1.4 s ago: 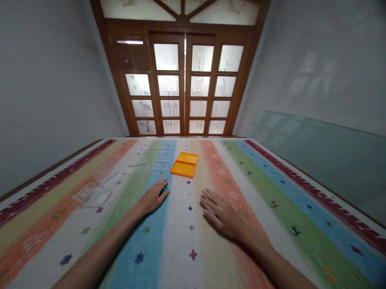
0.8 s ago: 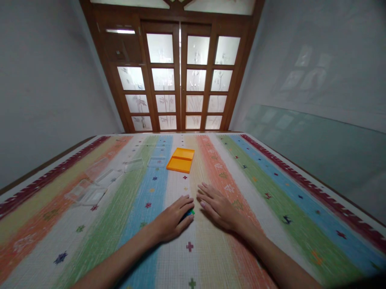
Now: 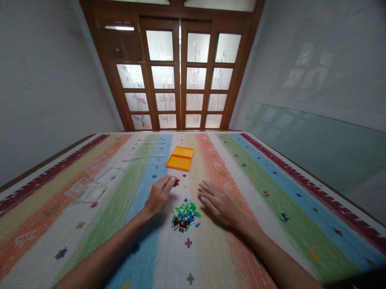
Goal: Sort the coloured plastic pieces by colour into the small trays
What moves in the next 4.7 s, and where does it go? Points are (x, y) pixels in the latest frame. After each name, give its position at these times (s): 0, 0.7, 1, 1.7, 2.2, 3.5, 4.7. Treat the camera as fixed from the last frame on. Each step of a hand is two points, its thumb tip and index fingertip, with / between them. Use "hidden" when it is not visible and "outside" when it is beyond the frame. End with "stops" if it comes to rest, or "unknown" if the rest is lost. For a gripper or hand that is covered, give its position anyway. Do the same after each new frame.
orange hinged tray: (180, 158) (180, 158) (180, 158) (180, 158) (180, 158) (181, 161) (186, 173)
left hand: (174, 179)/(179, 184) (174, 228)/(169, 215) (179, 226)/(179, 213) (172, 210)/(175, 212) (160, 197)/(167, 190) (163, 198)/(165, 196) (163, 197)/(165, 195)
right hand: (203, 201)/(196, 197) (194, 225)/(189, 200) (193, 224)/(188, 203) (200, 209)/(190, 206) (204, 196)/(198, 192) (189, 171)/(189, 174) (197, 190)/(195, 193)

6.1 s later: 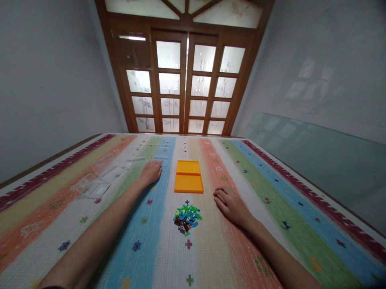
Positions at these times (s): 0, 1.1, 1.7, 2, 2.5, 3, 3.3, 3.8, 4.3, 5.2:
clear hinged tray: (159, 160) (160, 178) stops
clear hinged tray: (135, 161) (135, 161) (136, 161) (137, 162) (161, 197) (185, 203) (215, 182) stops
larger clear hinged tray: (107, 171) (107, 171) (107, 171) (107, 171) (107, 171) (107, 171) (107, 171) (108, 167) (113, 168) (130, 183)
left hand: (160, 169)/(164, 165) (160, 190)/(164, 183) (136, 168)/(138, 166) (134, 167)/(139, 166) (152, 205)/(160, 204) (173, 230)/(184, 219) (146, 195)/(152, 186) (122, 177)/(121, 171) (119, 177)/(123, 171) (132, 200)/(138, 195)
right hand: (216, 197)/(213, 199) (216, 198)/(213, 198) (216, 197)/(213, 198) (216, 198)/(213, 198) (189, 217)/(184, 208) (189, 223)/(191, 230) (218, 192)/(217, 198) (221, 194)/(221, 199) (221, 196)/(220, 197) (223, 199)/(220, 194)

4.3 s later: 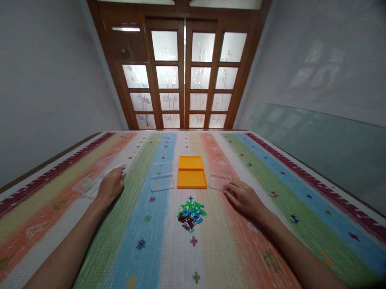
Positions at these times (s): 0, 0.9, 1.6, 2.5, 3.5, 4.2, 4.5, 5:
larger clear hinged tray: (113, 167) (132, 182) (133, 184) stops
small clear tray with white label: (89, 186) (89, 186) (89, 186) (110, 184) (248, 183) stops
left hand: (120, 175)/(125, 169) (135, 198)/(141, 193) (135, 202)/(138, 195) (118, 204)/(122, 201) (169, 203)/(176, 195) (170, 206)/(175, 191) (171, 207)/(176, 194) (171, 207)/(176, 196)
right hand: (226, 191)/(224, 192) (227, 194)/(225, 189) (229, 194)/(225, 189) (208, 219)/(200, 213) (245, 194)/(244, 200) (246, 197)/(242, 201) stops

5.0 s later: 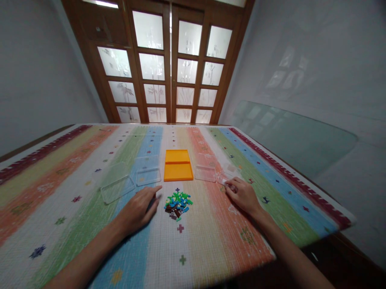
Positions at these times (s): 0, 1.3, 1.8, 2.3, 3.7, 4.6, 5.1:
left hand: (157, 200)/(163, 189) (158, 202)/(165, 195) (160, 205)/(163, 206) (164, 207)/(168, 209) (164, 208)/(169, 207) (162, 205)/(166, 203) (161, 209)/(168, 208)
right hand: (227, 186)/(224, 187) (219, 183)/(215, 182) (199, 194)/(195, 195) (202, 197)/(199, 201) stops

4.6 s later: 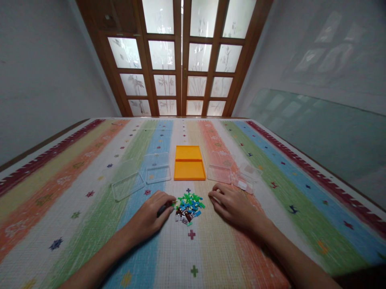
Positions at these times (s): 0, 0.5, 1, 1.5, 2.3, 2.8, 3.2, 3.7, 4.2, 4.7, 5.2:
small pale plastic piece: hidden hidden (174, 208) (160, 192) (129, 182) hidden hidden hidden hidden hidden hidden
brown square plastic piece: hidden hidden hidden hidden hidden hidden (179, 215) (176, 213) (164, 186) (160, 171) (163, 173)
left hand: (172, 207)/(177, 205) (171, 212)/(178, 210) (172, 210)/(173, 213) (159, 195)/(160, 196) (129, 179)/(130, 181) (179, 223)/(180, 216) (176, 217)/(180, 216) (174, 215)/(178, 216) (161, 187)/(162, 189) (158, 171)/(161, 173) (167, 189)/(171, 189)

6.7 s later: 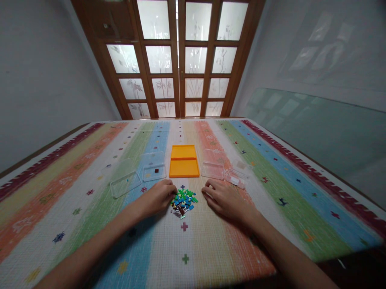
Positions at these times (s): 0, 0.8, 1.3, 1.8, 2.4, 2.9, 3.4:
small green plastic pieces: (177, 192) (175, 186) (174, 180) (185, 163) stops
left hand: (173, 194)/(176, 200) (177, 186)/(173, 189) (174, 182)/(173, 184) (182, 165)/(186, 166) (182, 164)/(185, 164) (165, 172)/(174, 166) (161, 196)/(168, 197)
right hand: (207, 196)/(206, 199) (206, 195)/(206, 199) (207, 195)/(205, 199) (206, 196)/(205, 199) (207, 197)/(206, 199) (207, 196)/(205, 199) (200, 195)/(197, 197)

